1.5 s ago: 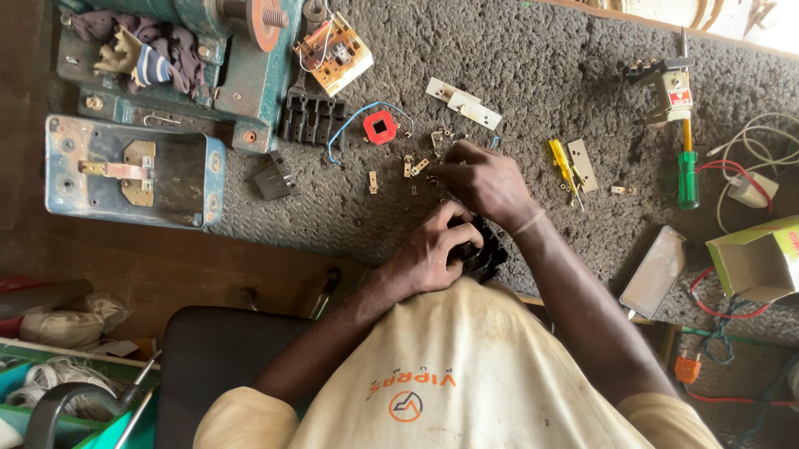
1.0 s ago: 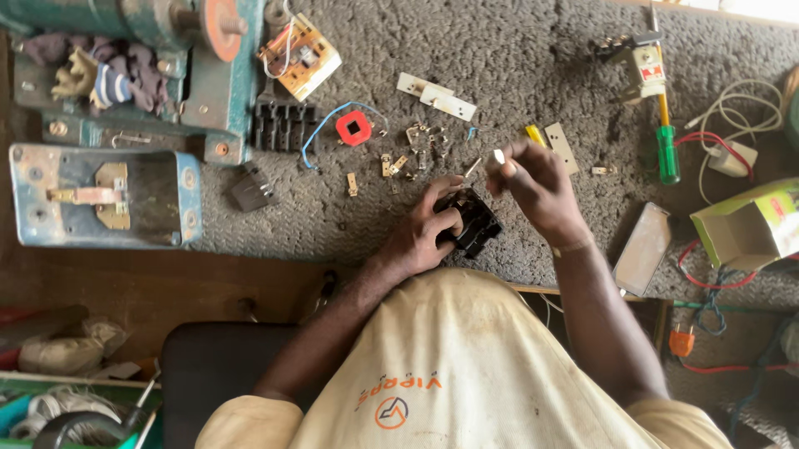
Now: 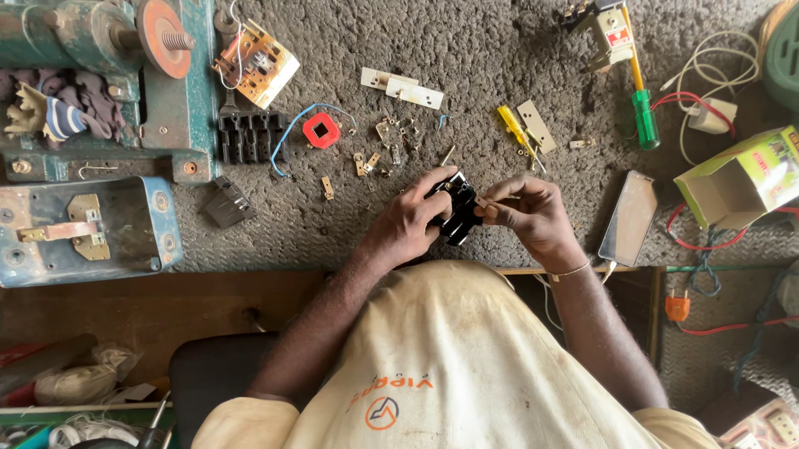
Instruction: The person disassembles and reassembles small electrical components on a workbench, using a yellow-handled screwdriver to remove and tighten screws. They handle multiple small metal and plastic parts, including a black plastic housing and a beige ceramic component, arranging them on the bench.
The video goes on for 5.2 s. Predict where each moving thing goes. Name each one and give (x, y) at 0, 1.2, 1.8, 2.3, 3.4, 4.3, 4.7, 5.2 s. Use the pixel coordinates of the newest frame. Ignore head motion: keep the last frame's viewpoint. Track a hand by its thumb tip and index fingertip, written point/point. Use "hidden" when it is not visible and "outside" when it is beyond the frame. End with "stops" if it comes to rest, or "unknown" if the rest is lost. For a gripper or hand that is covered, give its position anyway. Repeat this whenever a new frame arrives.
black plastic housing: (457, 208) (452, 210) (451, 210) (454, 213) (465, 210) (257, 184) (263, 196) (318, 177)
small metal contact strip: (482, 202) (466, 195) hidden hidden hidden hidden hidden hidden
left hand: (436, 219)/(438, 215) (444, 207)/(448, 166) (440, 211)/(449, 141) (439, 213)/(448, 138) (453, 202)/(481, 174) (258, 194)/(242, 174) (258, 199)/(245, 188) (328, 191)/(309, 165)
right hand: (493, 208)/(495, 200) (461, 200)/(455, 173) (457, 188)/(451, 165) (462, 190)/(455, 175) (458, 244)/(481, 198) (377, 188)/(375, 183) (400, 168)/(401, 164) (380, 179)/(378, 170)

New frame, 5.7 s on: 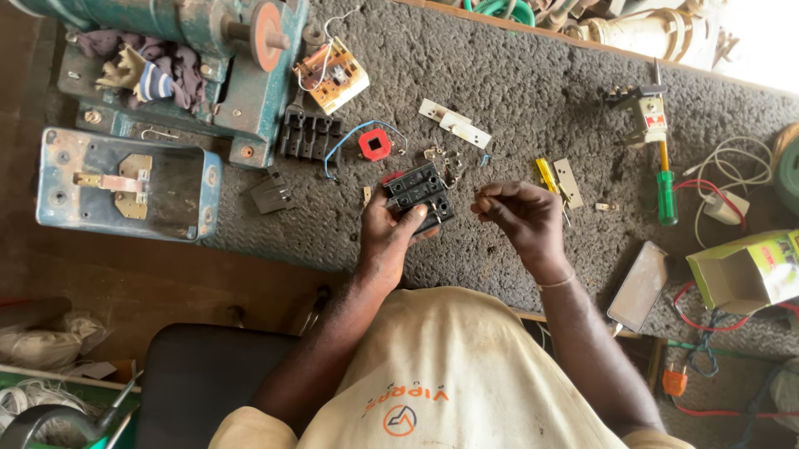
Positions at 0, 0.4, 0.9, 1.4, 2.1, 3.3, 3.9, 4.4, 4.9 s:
black plastic housing: (418, 197) (444, 205) (450, 211) (450, 214) (452, 216) (457, 228) (462, 230) (465, 234) (458, 224)
yellow-handled screwdriver: (548, 177) (548, 177) (548, 177) (548, 177) (567, 177) (491, 243) (501, 258) (503, 258) (546, 226)
tiny metal screw: (477, 200) (477, 219) (471, 221) hidden hidden hidden hidden hidden hidden
left hand: (424, 209)/(412, 178) (447, 214)/(439, 190) (454, 220)/(446, 195) (453, 221)/(446, 199) (456, 223)/(446, 203) (461, 235)/(453, 213) (464, 235)/(457, 214) (464, 241)/(457, 215) (459, 228)/(449, 207)
right hand: (487, 201)/(485, 192) (484, 222)/(484, 212) (477, 223)/(476, 211) (491, 217)/(490, 213) (572, 179)/(575, 172) (483, 248)/(483, 237) (491, 252)/(489, 238) (509, 254)/(489, 246) (539, 231)/(532, 220)

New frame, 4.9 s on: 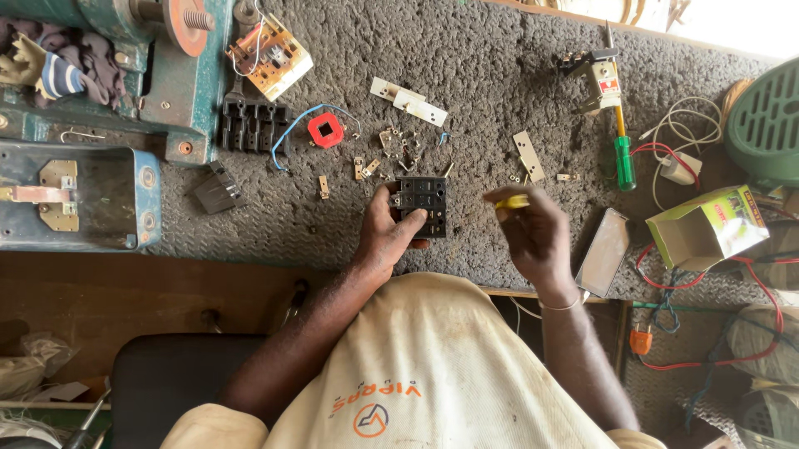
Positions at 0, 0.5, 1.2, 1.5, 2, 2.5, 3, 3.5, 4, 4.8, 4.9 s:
yellow-handled screwdriver: (509, 203) (485, 214) (485, 212) (475, 214) (459, 208) (457, 211) (474, 203) (467, 211) (462, 211) (478, 209) (475, 209)
right hand: (503, 209)/(496, 198) (476, 221)/(505, 198) (469, 213)/(503, 196) (468, 208)/(492, 195) (463, 217)/(473, 196) (452, 213)/(464, 198) (460, 194)/(482, 183) (456, 211)/(467, 197) (461, 223)/(467, 209) (461, 202)/(479, 183) (466, 214)/(473, 198)

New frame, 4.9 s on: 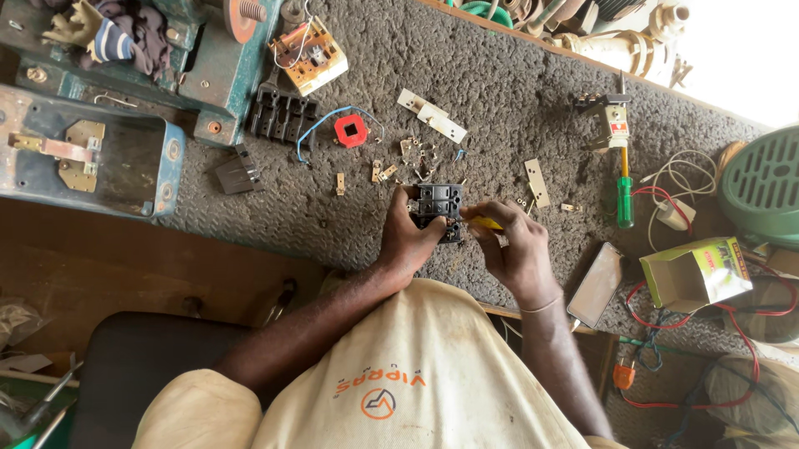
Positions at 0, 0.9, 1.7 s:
black plastic housing: (438, 212) (436, 202) (406, 237)
yellow-handled screwdriver: (484, 222) (485, 232) (512, 183)
left hand: (437, 223)/(424, 197) (434, 215)/(417, 189) (397, 246)/(411, 231)
right hand: (475, 226)/(484, 211) (475, 220)/(487, 220) (427, 171)/(425, 168)

